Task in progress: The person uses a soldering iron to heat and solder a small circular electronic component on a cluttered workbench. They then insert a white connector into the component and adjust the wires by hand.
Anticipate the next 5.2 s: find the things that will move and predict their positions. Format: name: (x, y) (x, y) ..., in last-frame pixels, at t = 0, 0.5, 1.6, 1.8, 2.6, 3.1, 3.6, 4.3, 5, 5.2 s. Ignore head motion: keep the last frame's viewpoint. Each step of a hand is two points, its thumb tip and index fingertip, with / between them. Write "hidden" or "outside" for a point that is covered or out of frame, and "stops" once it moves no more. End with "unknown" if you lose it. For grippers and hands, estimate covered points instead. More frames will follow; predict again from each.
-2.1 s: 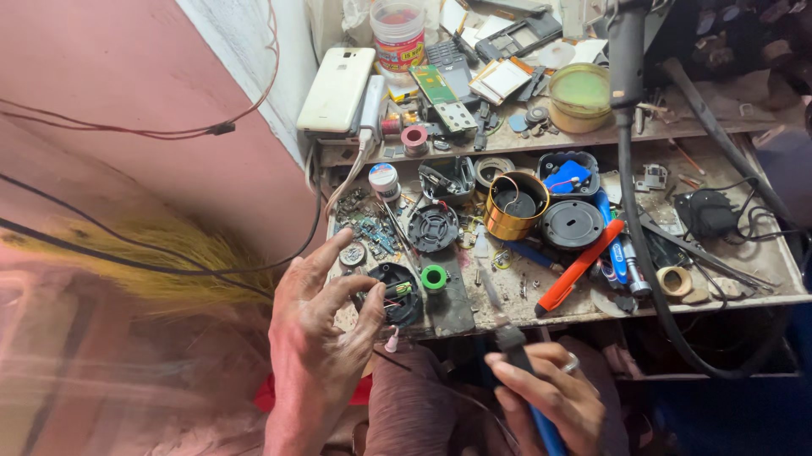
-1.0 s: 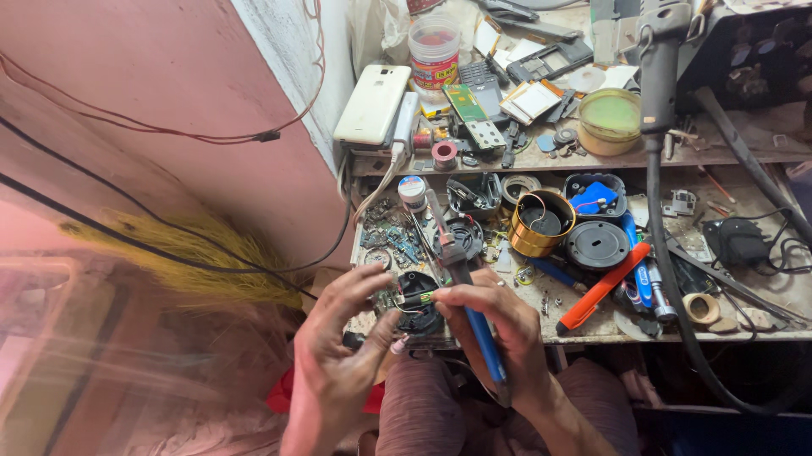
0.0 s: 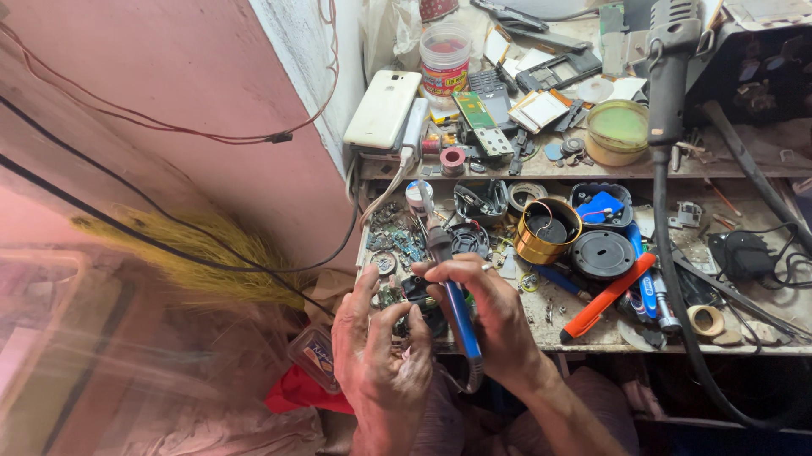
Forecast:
blue-handled soldering iron: (450, 286) (417, 273) (434, 274) (432, 268) (460, 281) (436, 303) (443, 303) (482, 310) (431, 282) (436, 281)
right hand: (432, 296)/(435, 277) (411, 306)/(402, 273) (424, 293)/(414, 264) (419, 289)/(413, 260) (436, 298)/(447, 271) (421, 321)/(422, 296) (429, 316)/(432, 294) (452, 325)/(471, 307) (417, 302)/(420, 272) (420, 299)/(425, 272)

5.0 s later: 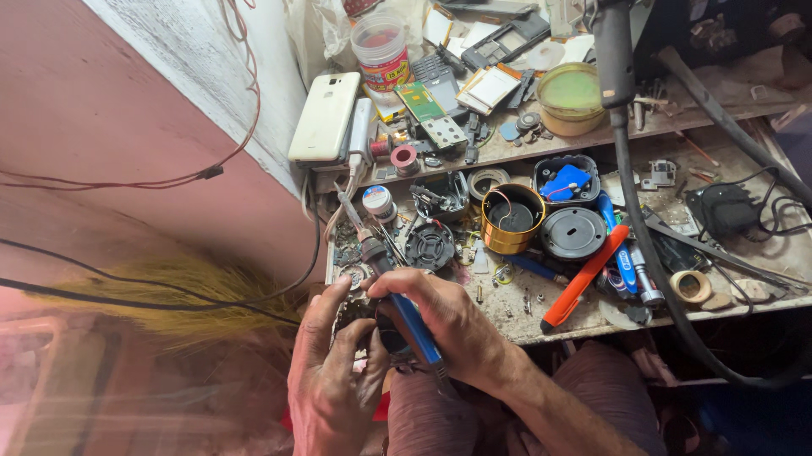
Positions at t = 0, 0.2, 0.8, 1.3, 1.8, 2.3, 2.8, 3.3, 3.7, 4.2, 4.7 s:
blue-handled soldering iron: (397, 295) (400, 294) (449, 315) (456, 323) (405, 329) (421, 319) (406, 310) (461, 327) (501, 344) (494, 354) (499, 324)
round brown circuit board: (355, 314) (356, 317) (351, 331) stops
left hand: (376, 333)/(366, 322) (376, 334)/(367, 323) (372, 339)/(362, 324) (371, 339)/(361, 328) (373, 346)/(366, 329) (377, 336)/(365, 326) (375, 334)/(361, 329) stops
right hand: (387, 317)/(382, 288) (388, 314)/(386, 287) (425, 324)/(434, 306) (433, 341)/(436, 318) (393, 356)/(394, 334) (396, 332)/(406, 311) (393, 325)/(394, 300) (429, 342)/(447, 323) (505, 359)/(489, 308) (471, 362)/(467, 340) (479, 336)/(477, 318)

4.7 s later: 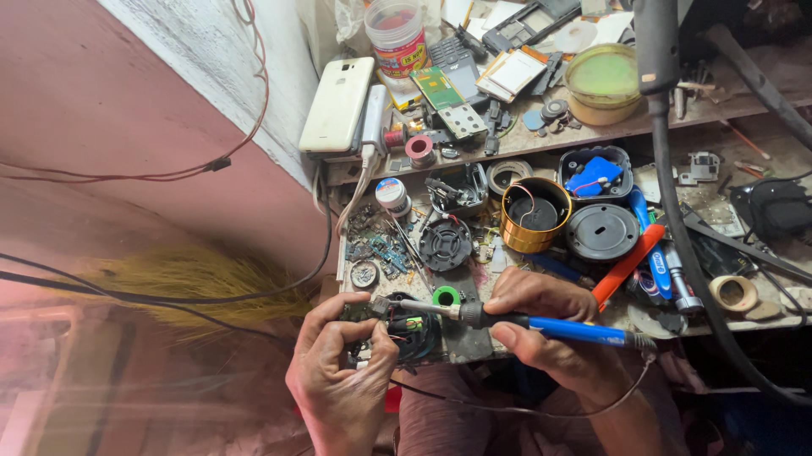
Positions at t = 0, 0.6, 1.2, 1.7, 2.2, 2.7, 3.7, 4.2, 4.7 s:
blue-handled soldering iron: (518, 320) (510, 324) (509, 321) (512, 319) (513, 318) (530, 310) (499, 321) (477, 324) (495, 317)
round brown circuit board: (363, 318) (366, 316) (365, 316) (366, 314) (367, 315) (367, 311) (381, 330) (391, 326) (391, 328)
left hand: (382, 326)/(373, 327) (384, 325)/(374, 327) (383, 326)/(374, 328) (385, 325)/(374, 327) (384, 325)/(373, 329) (388, 321)/(375, 318) (403, 342)/(348, 325) (403, 351)/(365, 328) (381, 379)/(349, 365)
right hand: (496, 333)/(494, 314) (490, 338)/(483, 318) (488, 333)/(479, 315) (494, 329)/(486, 312) (499, 326)/(491, 309) (519, 315)/(509, 301) (470, 324)/(467, 304) (447, 331)/(449, 305) (470, 325)/(468, 302)

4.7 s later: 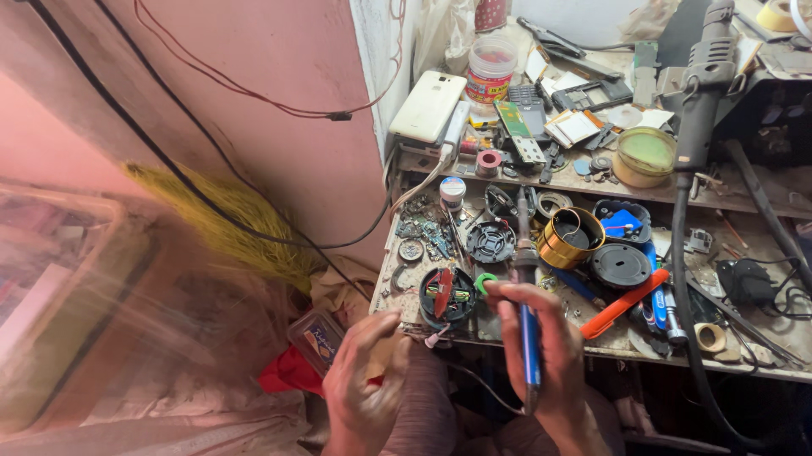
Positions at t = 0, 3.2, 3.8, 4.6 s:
left hand: (407, 338)/(389, 316) (368, 94)/outside (423, 347)/(426, 253) (435, 337)/(442, 246)
right hand: (501, 308)/(508, 286) (523, 421)/(527, 393) (456, 368)/(466, 346) (457, 342)/(467, 340)

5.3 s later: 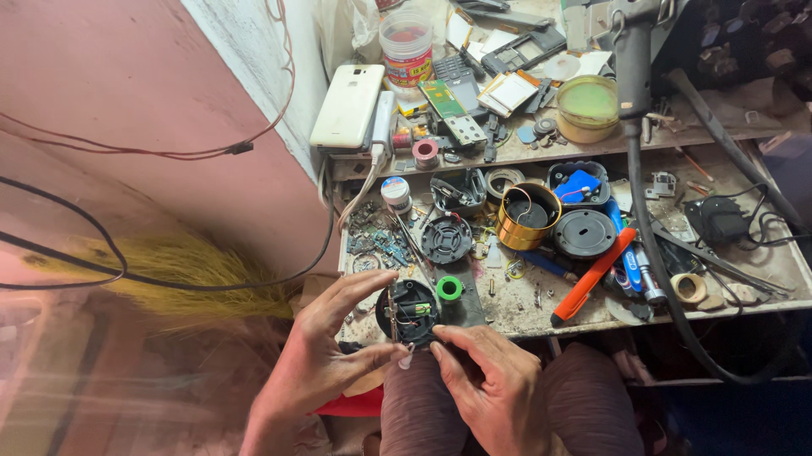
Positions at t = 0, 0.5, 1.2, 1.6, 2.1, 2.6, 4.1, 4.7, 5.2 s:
white connector on short wire: (406, 360) (406, 360) (406, 360) (414, 355) (405, 359) (409, 355) (420, 359) (420, 353) (427, 354)
left hand: (405, 357)/(391, 273) (411, 351)/(400, 270) (416, 350)/(412, 265) (401, 353)/(404, 272) (401, 350)/(397, 269) (400, 352)/(400, 270) (412, 360)/(412, 276) (419, 386)/(402, 367) (445, 380)/(421, 367)
right hand: (438, 349)/(442, 329) (439, 347)/(441, 327) (447, 343)/(450, 326) (435, 342)/(445, 333) (429, 352)/(445, 348) (432, 325)/(434, 309) (441, 355)/(451, 335) (448, 324)/(435, 292) (451, 331)/(431, 297)

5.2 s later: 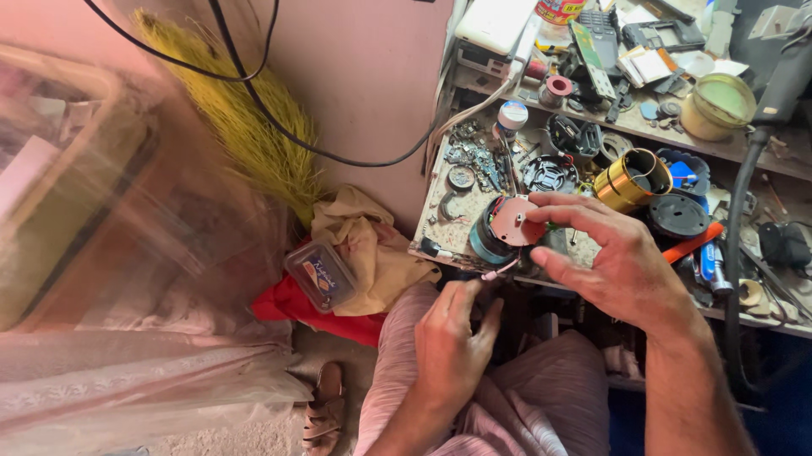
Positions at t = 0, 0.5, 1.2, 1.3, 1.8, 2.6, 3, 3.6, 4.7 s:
white connector on short wire: (490, 275) (493, 275) (495, 273) (493, 273) (491, 274) (470, 273) (475, 279) (498, 284) (511, 275)
left hand: (496, 304)/(480, 284) (493, 295)/(482, 278) (526, 294)/(516, 285) (521, 291)/(510, 283) (504, 302)/(494, 288) (466, 295)/(460, 286) (461, 291)/(466, 268) (485, 305)/(475, 280) (534, 312)/(511, 290)

